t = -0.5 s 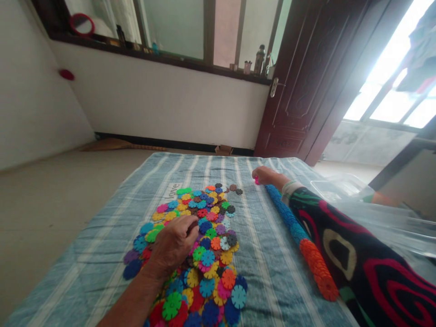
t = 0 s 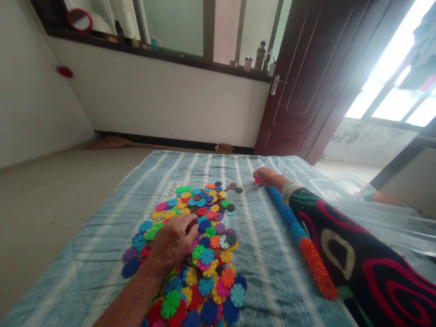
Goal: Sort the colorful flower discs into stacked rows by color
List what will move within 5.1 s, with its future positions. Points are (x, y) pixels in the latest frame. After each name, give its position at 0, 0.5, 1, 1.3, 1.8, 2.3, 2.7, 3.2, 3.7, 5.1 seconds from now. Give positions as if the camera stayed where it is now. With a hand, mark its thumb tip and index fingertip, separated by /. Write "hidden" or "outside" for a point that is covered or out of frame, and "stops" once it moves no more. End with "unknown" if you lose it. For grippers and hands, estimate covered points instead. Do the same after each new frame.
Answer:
pale blue flower disc: (224, 243) (224, 243) (224, 243) (224, 243) (224, 243) (224, 243) (224, 243) (224, 243) (224, 243) (234, 228)
dark gray flower disc: (239, 190) (239, 190) (239, 190) (239, 190) (239, 190) (238, 190) (234, 194) (233, 197) (231, 201) (231, 201)
left hand: (195, 225)/(198, 224) (195, 224)/(198, 224) (195, 224)/(198, 224) (196, 224)/(198, 224) (195, 225)/(198, 226) (195, 225)/(199, 225) (196, 222)/(199, 223) (195, 220)/(198, 218) (192, 217)/(196, 213) (193, 218)/(198, 217)
right hand: (260, 185)/(256, 181) (261, 184)/(256, 180) (257, 182)/(257, 177) (257, 181)/(255, 179) (235, 203)/(231, 201) (243, 190)/(238, 191) (238, 196)/(231, 193) (235, 211)/(229, 210) (232, 235)/(224, 232) (242, 247)/(236, 243)

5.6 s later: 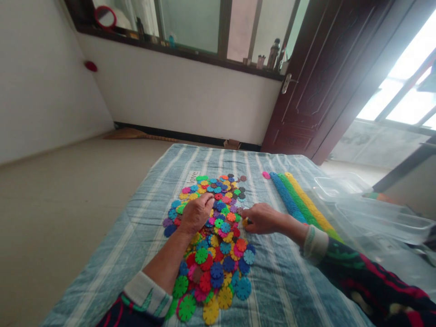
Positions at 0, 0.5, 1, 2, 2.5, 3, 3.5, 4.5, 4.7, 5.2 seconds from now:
left hand: (213, 199)/(215, 199) (212, 200)/(214, 199) (214, 201)/(217, 198) (219, 207)/(222, 202) (233, 246)/(238, 232) (220, 232)/(226, 228) (217, 214)/(218, 215) (217, 214)/(219, 212) (217, 215)/(218, 214) (200, 211)/(199, 211)
right hand: (249, 226)/(244, 222) (242, 232)/(238, 222) (252, 233)/(249, 226) stops

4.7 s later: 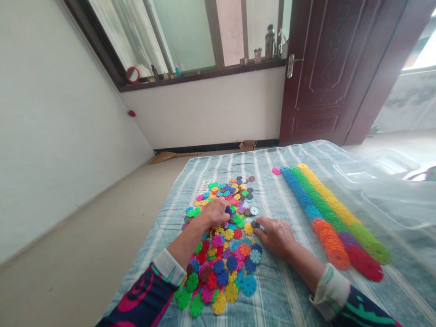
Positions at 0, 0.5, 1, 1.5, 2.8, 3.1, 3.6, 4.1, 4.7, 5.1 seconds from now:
left hand: (226, 217)/(228, 216) (208, 215)/(209, 215) (216, 208)/(217, 207) (228, 223)/(231, 222) (206, 235)/(208, 236) (203, 240)/(203, 241) (229, 244)/(229, 246) (232, 246)/(235, 249) (230, 245)/(232, 247) (228, 246)/(231, 248)
right hand: (257, 230)/(257, 227) (258, 231)/(258, 228) (259, 232)/(257, 229) (255, 229)/(254, 229) (245, 229)/(244, 230) (251, 230)/(253, 233) (256, 242)/(244, 243) (254, 242)/(246, 242) (250, 239)/(248, 245) (246, 242)/(243, 246)

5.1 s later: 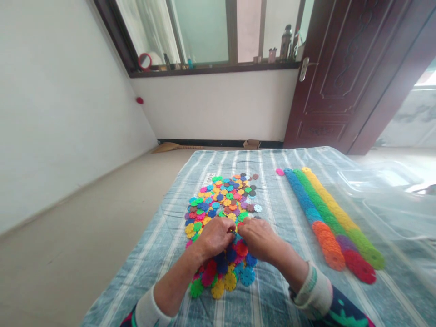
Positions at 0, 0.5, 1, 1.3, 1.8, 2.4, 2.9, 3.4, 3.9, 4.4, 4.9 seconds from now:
blue flower disc: hidden hidden hidden hidden hidden (244, 229) (242, 221) (241, 223) (262, 187) (268, 169) (269, 170)
left hand: (228, 236)/(231, 239) (227, 236)/(229, 239) (228, 235)/(228, 238) (233, 236)/(234, 239) (228, 230)/(230, 234) (246, 229)/(247, 230) (248, 226)/(248, 222) (247, 219)/(238, 215) (217, 199)/(213, 195) (182, 200)/(180, 198) (185, 200)/(183, 200)
right hand: (247, 235)/(243, 239) (248, 235)/(244, 241) (261, 228)/(258, 231) (270, 224)/(264, 225) (252, 227)/(253, 226) (245, 231)/(250, 229) (244, 225)/(244, 223) (245, 226)/(242, 224) (264, 196)/(261, 190) (270, 170)/(271, 166) (273, 169)/(272, 164)

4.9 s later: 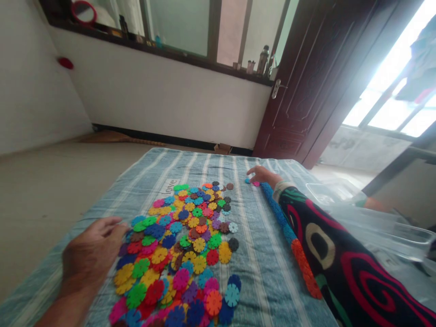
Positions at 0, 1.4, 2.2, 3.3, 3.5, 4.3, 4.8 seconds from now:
yellow flower disc: (225, 252) (225, 252) (228, 257) (219, 273) (216, 268) (202, 251) (206, 252)
left hand: (124, 225)/(121, 225) (130, 225)/(126, 221) stops
right hand: (249, 181)/(248, 175) (232, 257)/(225, 256) (227, 277)/(226, 255) (227, 275)/(232, 276) (221, 280)/(228, 285) (213, 266)/(205, 267) (219, 263)/(215, 270)

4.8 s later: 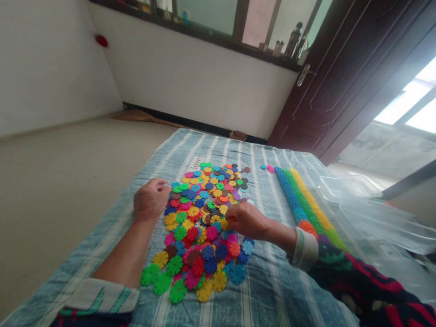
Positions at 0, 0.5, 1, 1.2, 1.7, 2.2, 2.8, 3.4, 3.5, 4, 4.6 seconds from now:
yellow flower disc: (227, 213) (261, 218) (264, 220) (265, 214) (265, 214) (265, 214) (265, 214) (264, 217) (264, 216) (264, 214) hidden
orange flower disc: (234, 248) (234, 248) (234, 248) (234, 248) (260, 216) (264, 217) (261, 215) (264, 221) (264, 221) (264, 219) hidden
right hand: (236, 223)/(232, 227) (265, 224)/(259, 225) (259, 218)/(254, 214) (238, 248)/(240, 240) (258, 225)/(258, 218) (266, 224)/(262, 215) (263, 220)/(261, 218) (265, 226)/(264, 220) (265, 223)/(263, 220) (267, 218)/(263, 219) (244, 206)/(240, 207)

